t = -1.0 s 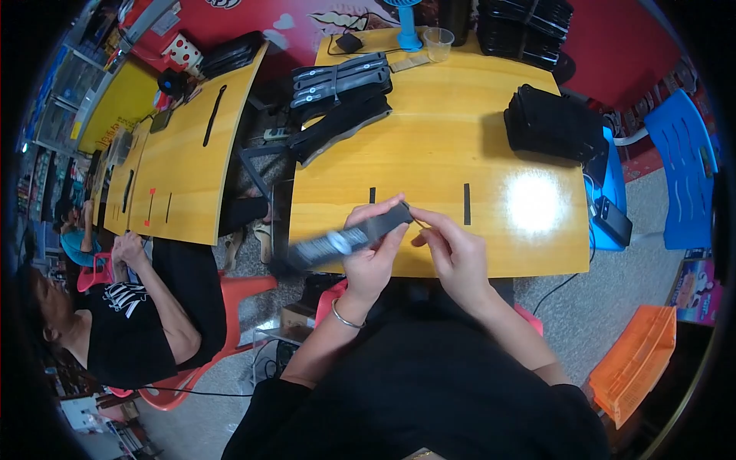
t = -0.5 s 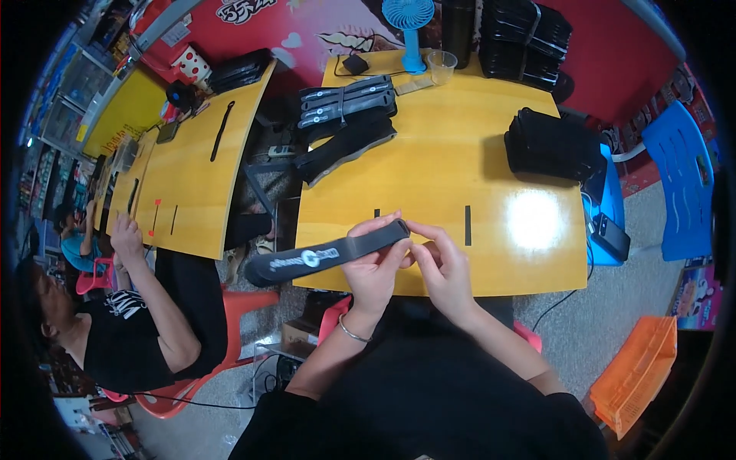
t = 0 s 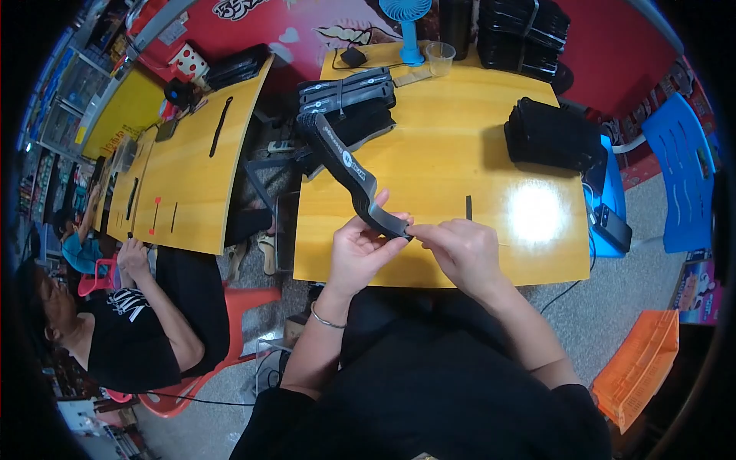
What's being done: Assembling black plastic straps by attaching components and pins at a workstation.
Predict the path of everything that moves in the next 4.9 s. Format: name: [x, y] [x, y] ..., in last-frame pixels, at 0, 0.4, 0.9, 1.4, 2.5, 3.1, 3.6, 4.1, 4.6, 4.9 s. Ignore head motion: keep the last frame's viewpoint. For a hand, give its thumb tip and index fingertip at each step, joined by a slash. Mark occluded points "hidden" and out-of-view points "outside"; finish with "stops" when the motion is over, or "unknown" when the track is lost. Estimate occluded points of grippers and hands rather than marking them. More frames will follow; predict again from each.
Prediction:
bunch of black straps with white logo: [352, 175] [336, 175] [352, 180] [349, 201] [412, 210] [389, 286] [348, 208] stops
single black strap: hidden hidden hidden hidden [407, 268] [668, 172] [508, 241] [512, 200] [529, 206] [535, 203]
thin wooden pick: [424, 234] [431, 232] [438, 227] [428, 243] hidden [648, 223] [553, 262] [575, 200] [582, 209] [586, 209]
left hand: [405, 240]/[388, 189] [401, 231]/[387, 190] [409, 240]/[395, 196] [412, 272]/[411, 236] [410, 272]/[420, 258] [362, 307]/[371, 294] [337, 240]/[373, 246] [344, 242]/[374, 243] [346, 240]/[375, 240] [347, 242]/[376, 231]
right hand: [433, 239]/[423, 229] [438, 240]/[433, 228] [420, 239]/[418, 230] [426, 241]/[423, 238] [434, 249]/[429, 249] [691, 189]/[688, 182] [548, 223]/[544, 217] [560, 199]/[561, 196] [571, 207]/[574, 214] [574, 209]/[578, 216]

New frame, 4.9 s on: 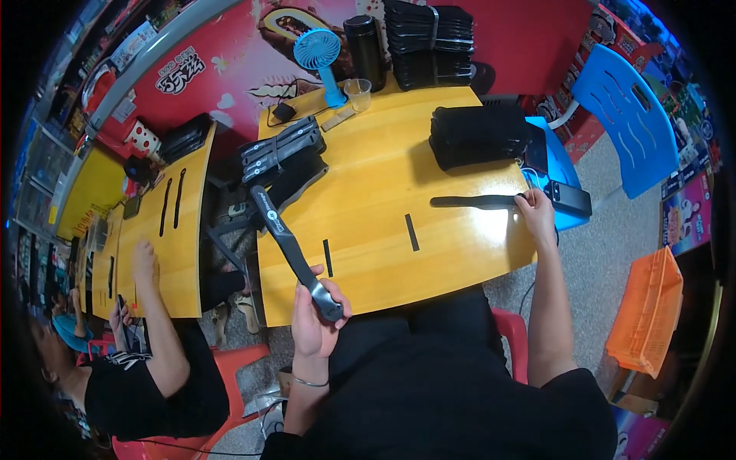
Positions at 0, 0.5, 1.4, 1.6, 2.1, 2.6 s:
bunch of black straps with white logo: [290, 250] [294, 244] [312, 144] [304, 147] [288, 154] [295, 218]
single black strap: [477, 201] [402, 114] [402, 152] [402, 152] [401, 148] [364, 172]
thin wooden pick: [532, 191] [498, 189] [420, 188] [417, 194] [417, 189] hidden
left hand: [300, 280]/[324, 266] [307, 281]/[323, 261] [313, 165]/[321, 158] [305, 167]/[314, 160] [293, 177]/[303, 169] [304, 245]/[316, 229]
right hand: [520, 195]/[527, 200] [437, 131]/[444, 125] [438, 185]/[427, 170] [432, 191]/[421, 176] [425, 189]/[422, 177] [520, 220]/[483, 225]

